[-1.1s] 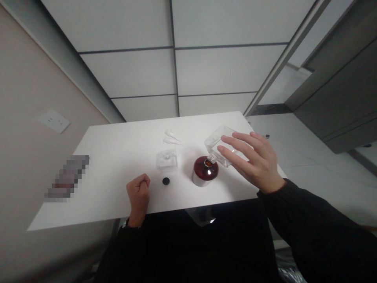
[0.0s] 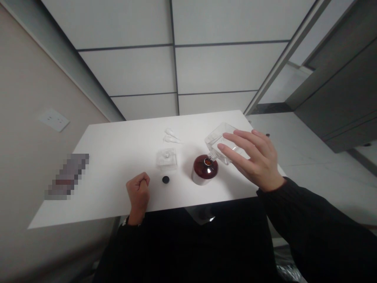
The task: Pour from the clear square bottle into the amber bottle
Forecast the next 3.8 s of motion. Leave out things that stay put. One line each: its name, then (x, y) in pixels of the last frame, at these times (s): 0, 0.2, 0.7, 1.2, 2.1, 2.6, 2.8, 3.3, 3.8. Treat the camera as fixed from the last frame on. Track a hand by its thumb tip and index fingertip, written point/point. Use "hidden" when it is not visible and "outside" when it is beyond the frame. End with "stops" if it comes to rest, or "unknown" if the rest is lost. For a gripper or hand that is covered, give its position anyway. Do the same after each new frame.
right hand: (229, 149)/(217, 148) (230, 148)/(218, 148) (228, 148)/(215, 146) (231, 146)/(217, 146) (233, 145)/(218, 145) (231, 145)/(218, 147) (228, 147)/(216, 148) (225, 148)/(213, 151) (226, 149)/(209, 152)

